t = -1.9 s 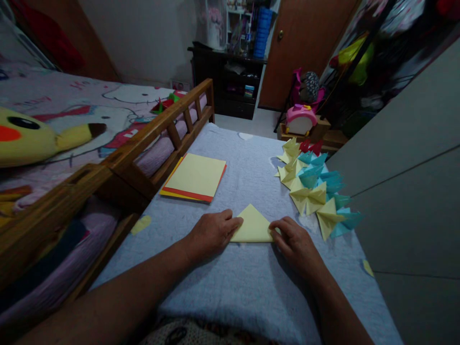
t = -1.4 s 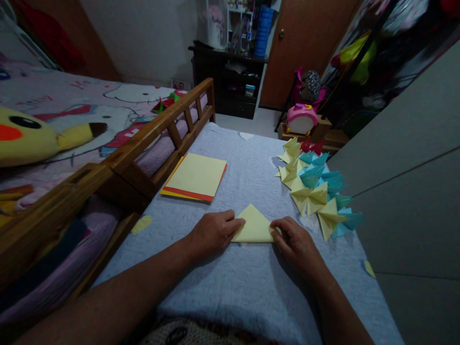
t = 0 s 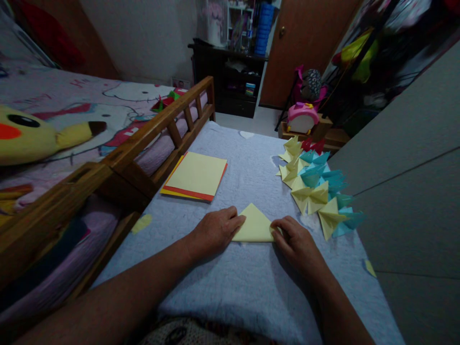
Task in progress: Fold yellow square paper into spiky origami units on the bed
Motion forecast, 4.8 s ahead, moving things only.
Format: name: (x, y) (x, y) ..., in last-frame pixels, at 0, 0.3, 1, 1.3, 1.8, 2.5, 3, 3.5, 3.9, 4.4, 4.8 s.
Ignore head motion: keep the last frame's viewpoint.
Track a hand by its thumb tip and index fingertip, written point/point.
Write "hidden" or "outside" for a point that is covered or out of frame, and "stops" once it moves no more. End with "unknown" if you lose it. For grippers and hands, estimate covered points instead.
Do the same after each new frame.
yellow origami paper sheet: (254, 225) (254, 226) (253, 225) (253, 225) (255, 228) (262, 245) (265, 251) (263, 247) (261, 244) (257, 237) (257, 237)
left hand: (240, 226)/(243, 226) (239, 226)/(243, 226) (235, 224)/(243, 215) (234, 224)/(237, 218) (234, 225)/(237, 224) (246, 245)/(253, 237) (252, 244)/(250, 247) (252, 240)/(243, 244) (249, 236)/(239, 241) (245, 230)/(237, 236) (245, 229)/(236, 236)
right hand: (275, 231)/(270, 230) (275, 231)/(270, 230) (274, 231)/(270, 231) (274, 230)/(269, 229) (276, 231)/(272, 232) (281, 231)/(271, 230) (271, 235)/(270, 243) (270, 232)/(265, 238) (267, 229)/(267, 237) (264, 221)/(263, 231) (264, 221)/(264, 231)

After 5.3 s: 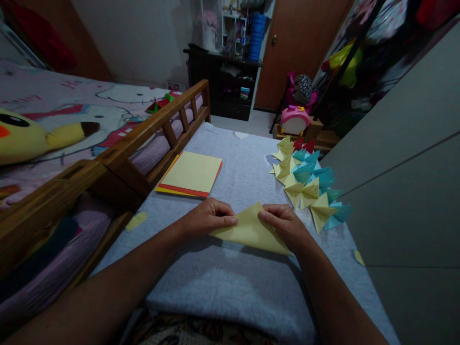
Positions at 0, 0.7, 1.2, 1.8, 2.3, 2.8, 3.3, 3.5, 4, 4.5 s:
yellow origami paper sheet: (251, 230) (250, 228) (245, 225) (245, 223) (243, 223) (245, 224) (249, 224) (250, 224) (250, 224) (246, 223)
left hand: (240, 222)/(231, 231) (239, 222)/(228, 231) (233, 218)/(224, 225) (232, 216)/(226, 222) (232, 217)/(227, 220) (237, 219)/(241, 217) (244, 231)/(244, 232) (243, 231)/(247, 230) stops
right hand: (257, 213)/(258, 225) (255, 214)/(259, 224) (254, 212)/(254, 219) (255, 210)/(255, 215) (253, 210)/(255, 215) (253, 211)/(255, 214) (256, 210)/(255, 213) (256, 209)/(256, 212) (256, 210)/(255, 211) (248, 224)/(244, 223)

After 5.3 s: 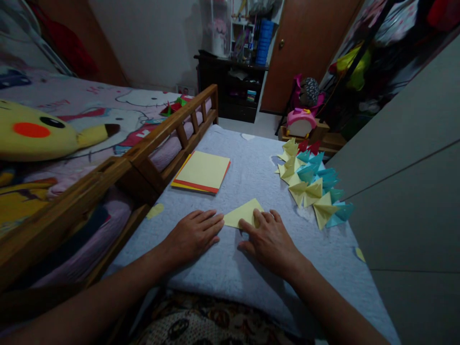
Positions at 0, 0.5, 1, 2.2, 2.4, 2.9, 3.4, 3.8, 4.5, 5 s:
yellow origami paper sheet: (246, 214) (245, 214) (247, 215) (255, 220) (253, 217) (251, 215) (251, 219) (252, 219) (247, 218) (248, 217)
left hand: (218, 235)/(225, 225) (225, 233)/(233, 225) (226, 239)/(234, 229) (224, 238)/(234, 230) (227, 237)/(235, 231) (232, 240)/(236, 229) (214, 233)/(218, 226) (211, 232)/(215, 224) (219, 228)/(225, 217) (227, 224)/(236, 213)
right hand: (239, 244)/(240, 225) (231, 256)/(232, 222) (240, 258)/(238, 226) (299, 254)/(292, 249) (272, 250)/(261, 239) (247, 248)/(241, 230) (278, 258)/(272, 239) (290, 247)/(286, 242) (265, 229)/(261, 210) (265, 227)/(261, 212)

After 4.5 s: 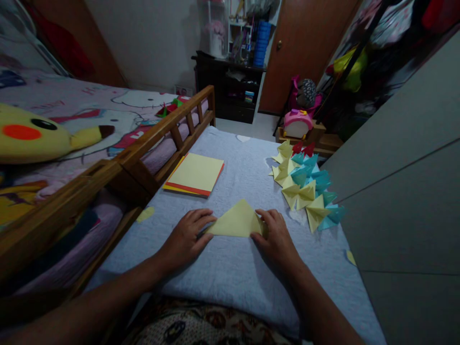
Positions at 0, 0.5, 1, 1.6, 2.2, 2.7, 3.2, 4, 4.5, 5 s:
yellow origami paper sheet: (239, 221) (240, 221) (243, 217) (252, 224) (238, 212) (241, 224) (243, 220) (245, 217) (249, 217) (249, 217)
left hand: (210, 231)/(217, 221) (219, 228)/(227, 217) (217, 228)/(227, 218) (224, 238)/(234, 244) (244, 245)/(249, 245) (231, 237)/(239, 237) (230, 220)/(237, 206) (239, 222)/(236, 216) (242, 229)/(248, 219) (243, 228)/(248, 217)
right hand: (257, 232)/(254, 213) (257, 230)/(253, 215) (267, 228)/(259, 228) (269, 223)/(264, 224) (250, 240)/(239, 224) (253, 243)/(243, 238) (259, 229)/(257, 218) (258, 225)/(253, 224) (258, 225)/(254, 222) (256, 228)/(253, 221)

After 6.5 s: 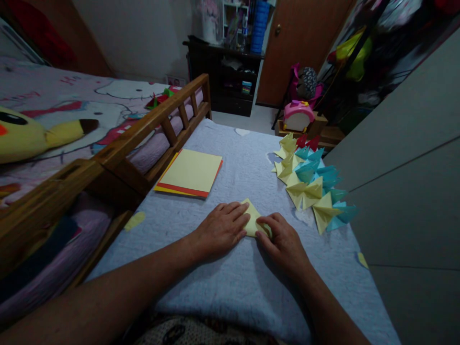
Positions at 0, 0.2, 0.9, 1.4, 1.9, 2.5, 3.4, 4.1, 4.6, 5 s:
yellow origami paper sheet: (253, 218) (253, 219) (253, 218) (252, 219) (251, 222) (241, 220) (239, 218) (239, 218) (243, 212) (244, 213)
left hand: (245, 231)/(250, 219) (245, 231)/(249, 220) (247, 231)/(251, 213) (246, 231)/(251, 213) (248, 232)/(253, 213) (232, 233)/(237, 221) (231, 219)/(232, 216) (230, 216)/(232, 215) (245, 237)/(248, 227) (244, 237)/(249, 227)
right hand: (260, 232)/(256, 223) (260, 232)/(256, 223) (260, 231)/(256, 223) (262, 232)/(258, 223) (261, 224)/(244, 204) (250, 222)/(242, 210) (247, 223)/(243, 215) (247, 224)/(244, 214) (254, 224)/(245, 216) (253, 219)/(246, 207)

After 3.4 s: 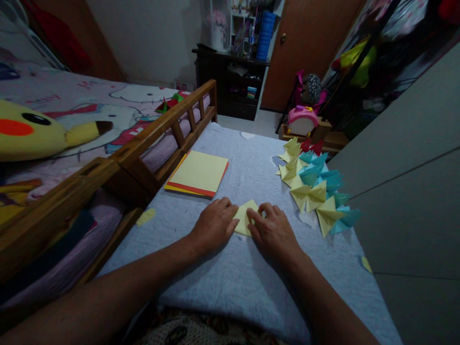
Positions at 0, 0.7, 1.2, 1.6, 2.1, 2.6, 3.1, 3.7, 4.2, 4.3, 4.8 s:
yellow origami paper sheet: (244, 218) (244, 219) (248, 212) (248, 214) (248, 213) (248, 213) (249, 209) (241, 217) (242, 218) (243, 219) (250, 221)
left hand: (236, 219)/(237, 216) (235, 216)/(237, 215) (250, 236)/(253, 227) (248, 237)/(254, 227) (248, 235)/(254, 225) (247, 236)/(253, 225) (245, 242)/(251, 227) (207, 237)/(214, 228) (219, 240)/(229, 231) stops
right hand: (251, 224)/(248, 216) (252, 224)/(249, 215) (258, 224)/(250, 217) (257, 220)/(250, 208) (256, 220)/(249, 205) (256, 220)/(251, 208) (256, 234)/(243, 222) (237, 247)/(229, 226) (231, 252)/(227, 225) (234, 252)/(230, 228) (264, 261)/(260, 237)

